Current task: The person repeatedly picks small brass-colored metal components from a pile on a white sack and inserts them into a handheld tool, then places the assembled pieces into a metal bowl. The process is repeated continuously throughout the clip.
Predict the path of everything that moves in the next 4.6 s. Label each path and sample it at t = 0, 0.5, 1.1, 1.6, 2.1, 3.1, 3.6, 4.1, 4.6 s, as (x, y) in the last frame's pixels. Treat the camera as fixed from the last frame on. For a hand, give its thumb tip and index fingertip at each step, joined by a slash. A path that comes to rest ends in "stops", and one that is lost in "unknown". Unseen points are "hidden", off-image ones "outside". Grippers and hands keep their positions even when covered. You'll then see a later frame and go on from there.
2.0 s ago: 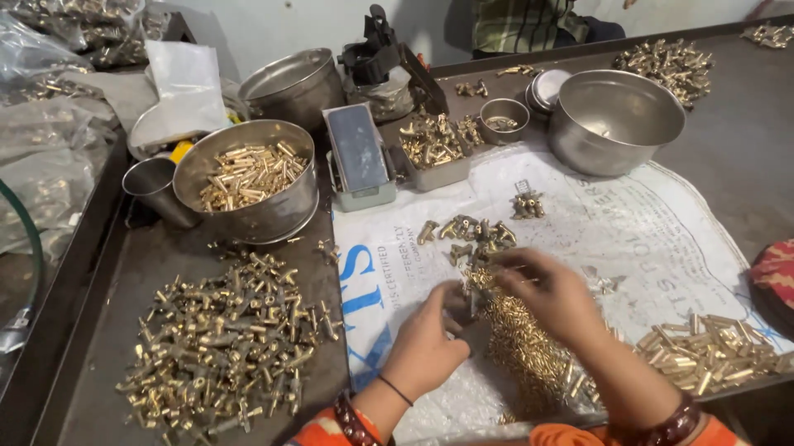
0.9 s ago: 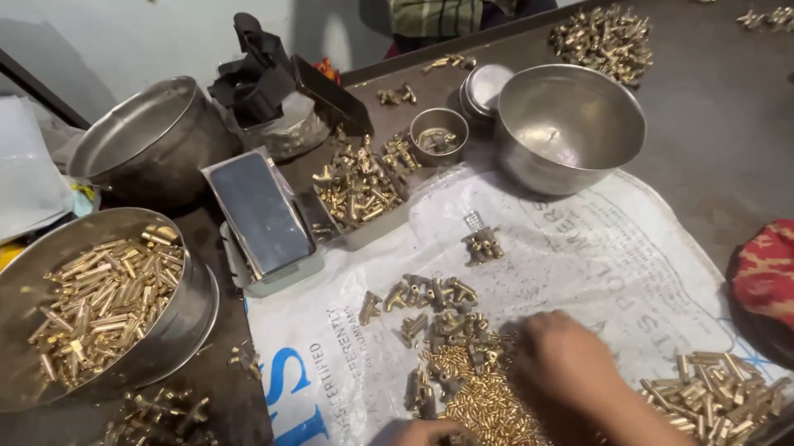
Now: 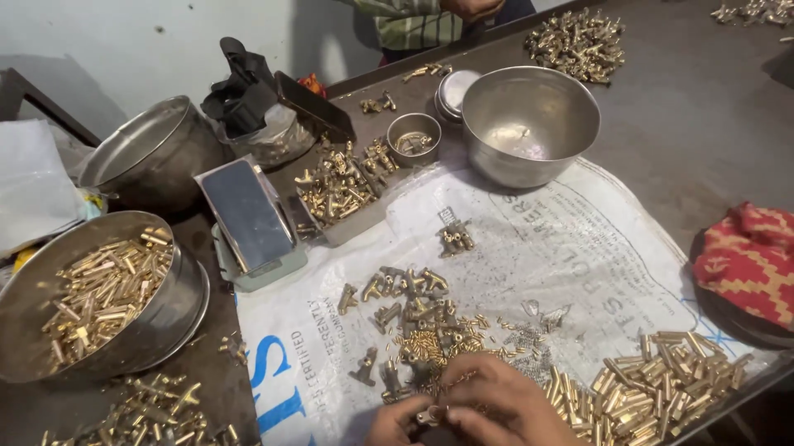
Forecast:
T-shaped brass fitting: (428, 416) (390, 404) (375, 393) (419, 389) (414, 381) (412, 408) (404, 399) hidden hidden
left hand: (443, 434)/(448, 413) (401, 412)/(412, 393) (394, 404)/(399, 381) (436, 395)/(439, 378) (423, 404)/(429, 376) (408, 381)/(421, 403) (392, 364)/(420, 394) (413, 385)/(428, 396) (349, 369)/(370, 345)

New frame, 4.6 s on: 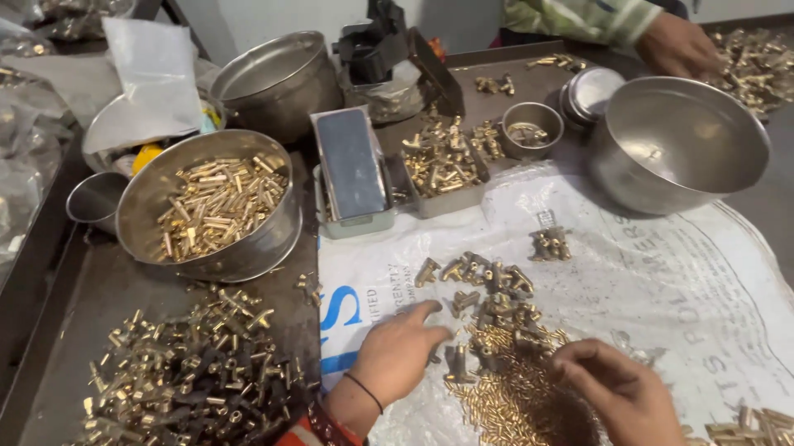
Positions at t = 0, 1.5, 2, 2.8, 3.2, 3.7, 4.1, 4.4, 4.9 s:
T-shaped brass fitting: (488, 359) (522, 381) (493, 374) (498, 381) (505, 393) (489, 383) (501, 406) (487, 402) hidden
left hand: (420, 348)/(446, 332) (538, 405)/(539, 389) (506, 395)/(513, 385) (518, 405)/(520, 392) (502, 413)/(517, 378) (509, 407)/(510, 390) (515, 433)/(520, 417) (499, 428)/(510, 411) (501, 419)/(505, 424)
right hand: (577, 369)/(566, 359) (551, 410)/(536, 370) (548, 394)/(540, 371) (541, 398)/(538, 374) (530, 399)/(526, 379) (720, 409)/(719, 389) (675, 392)/(681, 384) (524, 394)/(516, 384) (506, 420)/(494, 406)

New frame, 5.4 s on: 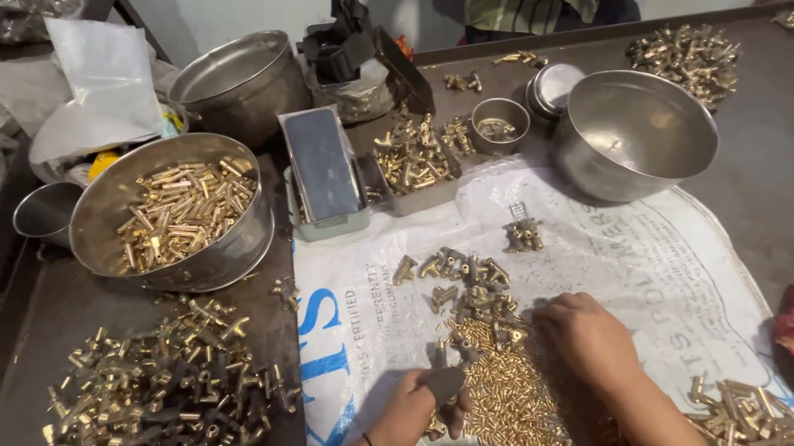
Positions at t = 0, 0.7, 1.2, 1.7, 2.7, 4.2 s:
T-shaped brass fitting: hidden (447, 413) (441, 427) (449, 439) hidden hidden
T-shaped brass fitting: hidden hidden hidden (513, 332) (465, 403) (468, 401)
left hand: (454, 377)/(463, 402) (448, 368)/(467, 373) (432, 344)/(479, 362) (474, 400)/(485, 378) (483, 432)/(483, 416) (482, 422)/(485, 388)
right hand: (543, 323)/(535, 311) (474, 397)/(469, 380) (522, 338)/(523, 323) (545, 333)/(534, 316) (544, 351)/(545, 326) (506, 405)/(499, 394)

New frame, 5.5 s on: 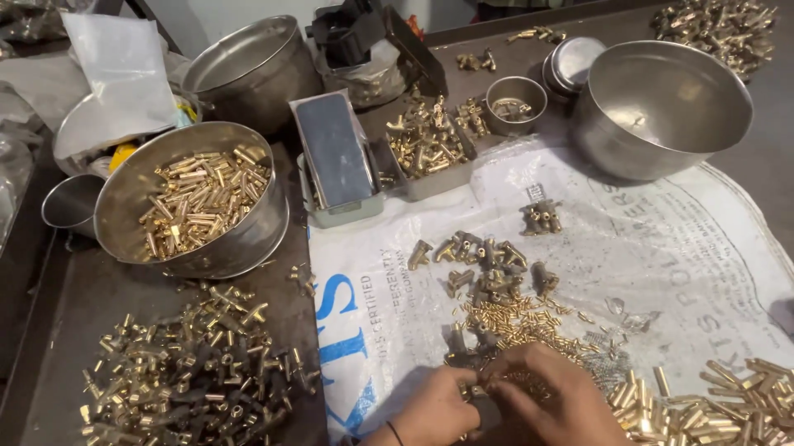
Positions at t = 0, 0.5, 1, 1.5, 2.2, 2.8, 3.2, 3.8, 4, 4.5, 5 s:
T-shaped brass fitting: (473, 390) (478, 396) (470, 395) (461, 383) (471, 379) (473, 389) (473, 394) (466, 374) (472, 377) hidden hidden
left hand: (485, 415)/(497, 396) (478, 368)/(487, 390) (467, 355)/(486, 382) (457, 341)/(474, 375) (464, 345)/(484, 379) (474, 349)/(487, 386) (479, 355)/(489, 388) (458, 342)/(475, 362) (461, 349)/(479, 362) (425, 340)/(419, 346) (330, 344)/(327, 321)
right hand: (503, 388)/(497, 362) (581, 320)/(575, 303) (576, 320)/(579, 308) (518, 347)/(512, 330) (506, 382)/(496, 364) (589, 311)/(587, 299) (566, 318)/(569, 308) (489, 381)/(486, 364) (489, 382)/(489, 368) (506, 360)/(509, 346) (545, 297)/(551, 280)

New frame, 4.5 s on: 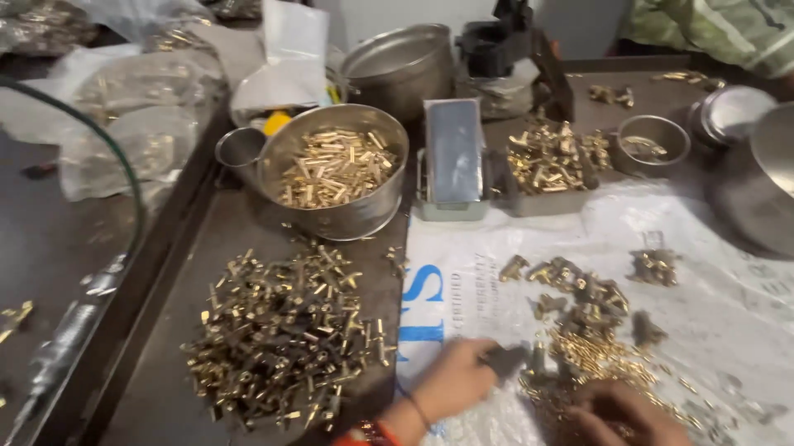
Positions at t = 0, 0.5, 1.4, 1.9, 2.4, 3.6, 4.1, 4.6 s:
T-shaped brass fitting: (648, 330) (649, 344) (540, 388) (561, 420) (559, 417) (573, 427) outside (551, 437)
left hand: (507, 359)/(497, 364) (425, 329)/(428, 308) (554, 418)/(552, 407) outside/(560, 430) outside/(565, 428) outside/(572, 439) (566, 440)/outside (546, 411)/(556, 429)
right hand: (580, 413)/(586, 401) (645, 362)/(657, 347) outside/(596, 430) (610, 440)/(610, 420) outside/(586, 419) (594, 430)/(587, 422) (579, 444)/(566, 432) (639, 358)/(643, 350)

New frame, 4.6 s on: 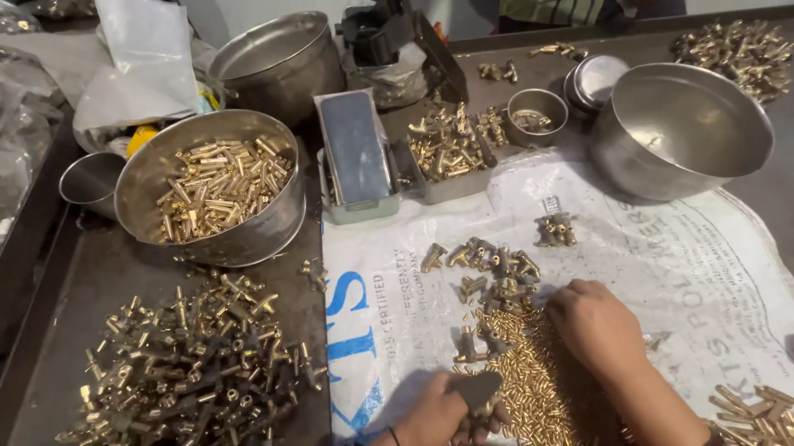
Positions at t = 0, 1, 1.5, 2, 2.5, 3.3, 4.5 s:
T-shaped brass fitting: (481, 419) (469, 400) hidden hidden hidden hidden hidden
T-shaped brass fitting: (468, 347) (473, 359) (475, 365) (489, 392) (480, 388) stops
left hand: (479, 383)/(491, 397) (458, 364)/(480, 383) (480, 394)/(479, 357) (507, 407)/(515, 384) (493, 411)/(501, 386) (497, 408)/(510, 396) (494, 411)/(498, 404)
right hand: (549, 309)/(552, 300) (502, 377)/(505, 368) (500, 369)/(500, 344) (617, 351)/(625, 349) (505, 378)/(503, 362) (731, 398)/(732, 385) (497, 394)/(496, 384)

